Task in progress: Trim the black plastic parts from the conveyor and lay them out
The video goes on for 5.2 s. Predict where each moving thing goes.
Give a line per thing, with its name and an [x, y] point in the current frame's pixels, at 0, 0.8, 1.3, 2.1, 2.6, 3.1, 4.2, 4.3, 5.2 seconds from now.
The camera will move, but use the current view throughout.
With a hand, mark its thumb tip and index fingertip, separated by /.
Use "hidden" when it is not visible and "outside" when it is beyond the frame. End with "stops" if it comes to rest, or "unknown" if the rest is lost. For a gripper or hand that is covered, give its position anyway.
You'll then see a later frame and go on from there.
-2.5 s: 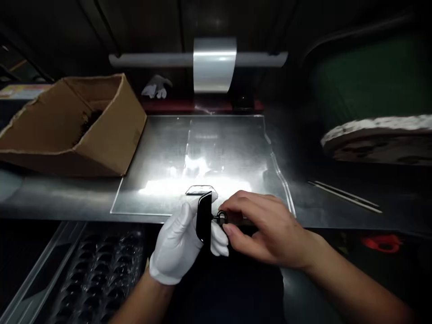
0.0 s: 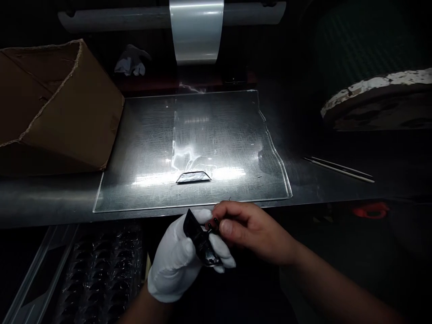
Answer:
black plastic trapezoid part: [200, 238] [159, 242] [167, 242] [182, 241] [186, 240] [193, 244] [199, 251] [200, 252] [189, 255]
red-handled cutting nippers: [214, 226] [196, 209] [158, 171] [203, 231] [201, 228] [207, 236] [212, 245] [213, 245] [206, 248]
left hand: [191, 240]/[211, 218] [153, 262]/[174, 230] unknown
right hand: [217, 224]/[212, 227] [187, 205]/[177, 207] [139, 165]/[124, 146] [215, 240]/[192, 230] [210, 237]/[192, 226] [220, 240]/[213, 245] [224, 251]/[212, 252] [225, 252]/[213, 253] [217, 256]/[205, 250]

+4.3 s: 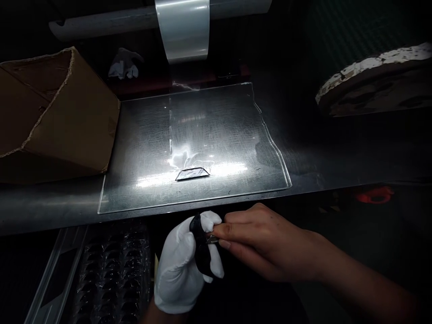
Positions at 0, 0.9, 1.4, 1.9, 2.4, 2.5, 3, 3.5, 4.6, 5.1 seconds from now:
black plastic trapezoid part: [200, 245] [190, 248] [189, 242] [188, 239] [201, 244] [196, 243] [196, 250] [197, 247] [184, 239] [179, 236]
red-handled cutting nippers: [213, 238] [206, 241] [216, 249] [228, 218] [235, 218] [255, 217] [209, 224] [204, 222] hidden [197, 221]
left hand: [190, 229]/[216, 228] [176, 234]/[206, 225] [178, 229]/[205, 220] [180, 226]/[202, 217] [200, 232]/[215, 224] [195, 230]/[210, 222] [195, 239]/[213, 235] [203, 240]/[212, 232] [180, 228]/[199, 215] [172, 225]/[197, 209]
right hand: [225, 244]/[214, 246] [217, 248]/[205, 243] [230, 250]/[204, 241] [242, 221]/[218, 211] [225, 227]/[224, 228] [232, 231]/[238, 235] [224, 228]/[204, 215] [217, 229]/[201, 213] unknown

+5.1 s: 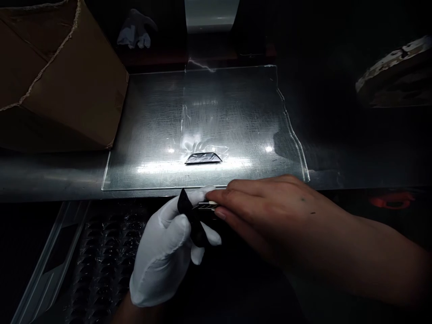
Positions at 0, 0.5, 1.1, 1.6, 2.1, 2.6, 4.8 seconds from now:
black plastic trapezoid part: [192, 219] [191, 215] [192, 213] [191, 206] [187, 202] [187, 203] hidden
red-handled cutting nippers: [211, 205] [212, 214] [212, 213] [214, 212] [217, 211] [217, 213] hidden
left hand: [187, 205]/[209, 194] [189, 203]/[207, 190] [188, 200]/[200, 189] [186, 196]/[196, 188] [182, 191]/[189, 183] [183, 195]/[189, 183] [216, 199]/[215, 198]
right hand: [224, 211]/[226, 223] [238, 217]/[222, 221] [243, 213]/[230, 221] [244, 212]/[232, 218] [244, 214]/[233, 221] [247, 214]/[240, 226] unknown

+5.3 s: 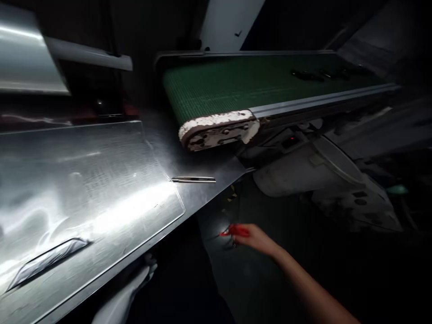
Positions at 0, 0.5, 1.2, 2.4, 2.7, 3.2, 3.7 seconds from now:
black plastic trapezoid part: hidden outside outside [59, 221] stops
long metal tweezers: [194, 180] [194, 180] [194, 180] [184, 179] [182, 176] [33, 240] [202, 173]
left hand: [161, 244]/[165, 241] outside outside outside outside [0, 259]/[7, 248] outside/[12, 236]
right hand: [230, 235]/[229, 234] [199, 208]/[203, 213] outside [187, 179]/[188, 171] [180, 180]/[182, 175] [45, 228]/[57, 227] [205, 175]/[203, 172]

